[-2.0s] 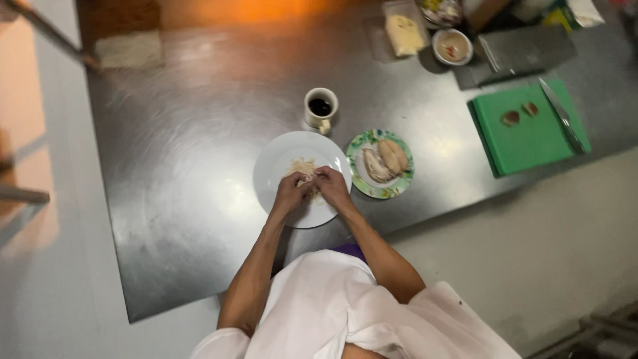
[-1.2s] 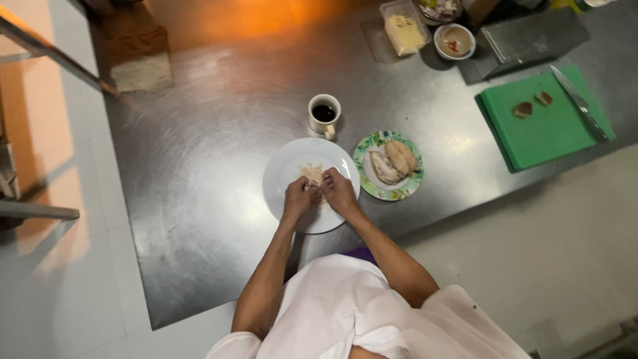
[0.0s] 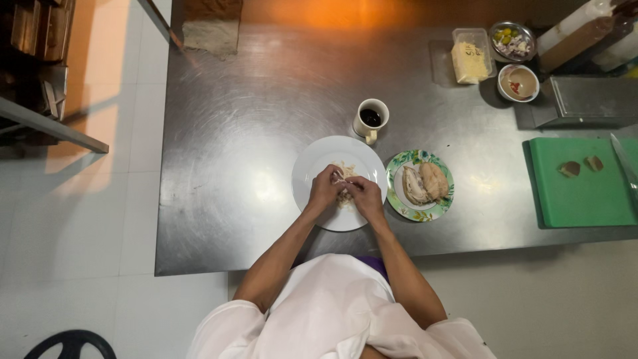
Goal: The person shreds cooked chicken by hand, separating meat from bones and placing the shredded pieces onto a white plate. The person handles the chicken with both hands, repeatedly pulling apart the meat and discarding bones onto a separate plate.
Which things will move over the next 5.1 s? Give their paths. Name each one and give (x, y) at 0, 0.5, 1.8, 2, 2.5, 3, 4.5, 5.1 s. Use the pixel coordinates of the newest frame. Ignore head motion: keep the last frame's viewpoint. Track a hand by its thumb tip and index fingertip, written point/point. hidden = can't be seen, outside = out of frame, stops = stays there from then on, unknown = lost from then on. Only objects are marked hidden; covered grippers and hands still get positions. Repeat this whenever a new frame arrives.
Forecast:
small piece of chicken meat: (343, 181) (343, 184) (337, 182) (341, 180) (338, 180) (333, 176) (351, 178) (360, 181)
left hand: (345, 185)/(340, 175) (344, 189)/(342, 182) (341, 188)/(340, 175) (343, 185)/(340, 173) (336, 183)/(339, 174) (338, 176)/(337, 173) (333, 173)/(340, 176) (344, 187)/(341, 185)
right hand: (347, 184)/(347, 180) (347, 186)/(350, 185) (353, 179)/(353, 180) (343, 184)/(345, 182) (352, 184)/(357, 189) (357, 175)/(358, 178) (348, 181)/(353, 176) (353, 183)/(360, 178)

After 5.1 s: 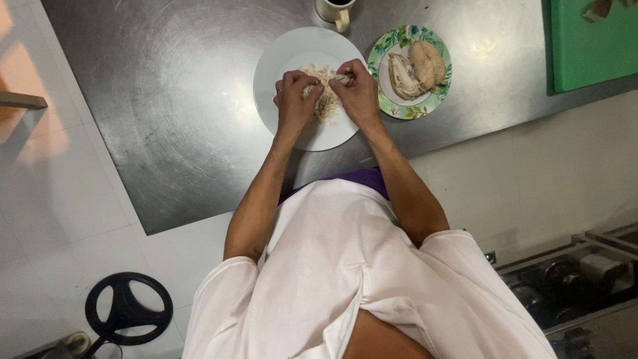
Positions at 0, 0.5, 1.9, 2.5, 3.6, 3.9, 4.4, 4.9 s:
small piece of chicken meat: (340, 79) (329, 80) (332, 80) (335, 80) (316, 83) (319, 81) (319, 89) (310, 80)
left hand: (322, 89)/(317, 87) (322, 79)/(324, 75) (324, 83)/(329, 75) (319, 85)/(316, 92) (316, 91)/(318, 78) (317, 90)/(318, 78) (317, 89)/(309, 83) (307, 80)/(308, 73)
right hand: (332, 82)/(340, 74) (331, 84)/(331, 81) (335, 77)/(332, 76) (333, 79)/(336, 92) (340, 71)/(343, 74) (319, 85)/(323, 76) (319, 90)/(322, 87) (328, 89)/(326, 78)

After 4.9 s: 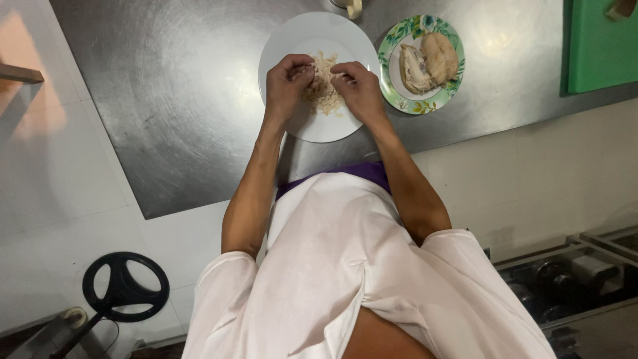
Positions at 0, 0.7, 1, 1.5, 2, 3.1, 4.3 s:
small piece of chicken meat: (314, 70) (324, 69) (322, 67) (329, 70) (328, 71) (329, 72) hidden
left hand: (311, 70)/(313, 62) (315, 74)/(315, 59) (320, 73)/(316, 63) (317, 69)/(321, 63) (325, 76)/(321, 72) (330, 73)/(325, 75) (312, 68)/(306, 75)
right hand: (332, 80)/(331, 69) (333, 67)/(336, 61) (326, 76)/(327, 65) (337, 65)/(335, 70) (334, 67)/(332, 63) (332, 68)/(332, 68) (341, 59)/(342, 76)

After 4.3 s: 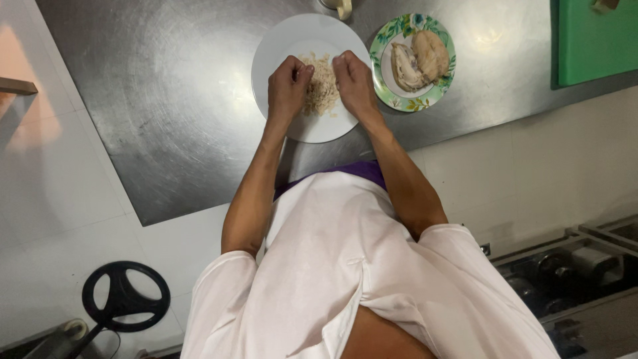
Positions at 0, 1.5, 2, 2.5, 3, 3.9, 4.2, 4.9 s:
left hand: (308, 68)/(303, 75) (313, 71)/(313, 66) (316, 83)/(316, 80) (315, 72)/(315, 70) (321, 77)/(315, 73) (308, 99)/(311, 89) (313, 99)/(316, 88) (351, 94)/(351, 87)
right hand: (337, 59)/(338, 75) (340, 66)/(337, 57) (351, 60)/(355, 77) (325, 70)/(324, 69) (320, 79)/(326, 76) (333, 88)/(336, 76) (343, 103)/(347, 92) (393, 83)/(405, 69)

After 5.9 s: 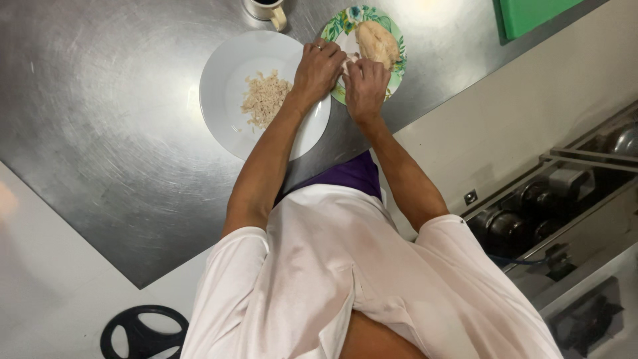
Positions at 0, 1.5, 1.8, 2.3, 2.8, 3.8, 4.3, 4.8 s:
bone-in cooked chicken piece: (350, 64) hidden (342, 53) stops
strip of white chicken meat: hidden (350, 28) (269, 47) (241, 48) (223, 52) (264, 65) (255, 58) (264, 52)
left hand: (340, 70)/(340, 60) (316, 39)/(327, 31) (251, 50)/(251, 41) (193, 63)/(190, 57) (193, 69)/(194, 61) (261, 71)/(262, 70) (254, 66)/(250, 72) (249, 67)/(258, 64)
right hand: (344, 76)/(348, 62) (364, 28)/(367, 16) (281, 57)/(283, 38) (247, 36)/(247, 29) (226, 49)/(224, 43) (263, 70)/(270, 68) (261, 68)/(254, 61) (266, 54)/(266, 39)

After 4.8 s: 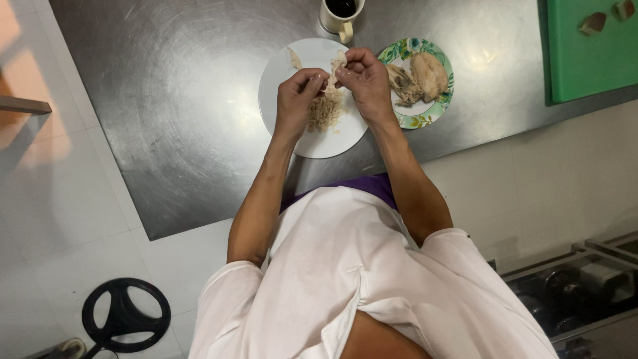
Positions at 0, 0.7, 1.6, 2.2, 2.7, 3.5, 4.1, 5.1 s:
strip of white chicken meat: (336, 68) (326, 71) (342, 76) (338, 77) (342, 75) (330, 80) stops
left hand: (320, 78)/(327, 77) (324, 77)/(325, 74) (317, 85)/(316, 82) (329, 84)/(330, 87) (314, 97)/(312, 90) (327, 92)/(325, 86) (320, 80)/(317, 93) (323, 82)/(319, 86)
right hand: (338, 70)/(341, 58) (328, 78)/(334, 68) (341, 81)/(342, 71) (337, 80)/(338, 76) (339, 77)/(339, 73) (328, 80)/(332, 85) (333, 78)/(333, 74) (328, 85)/(331, 78)

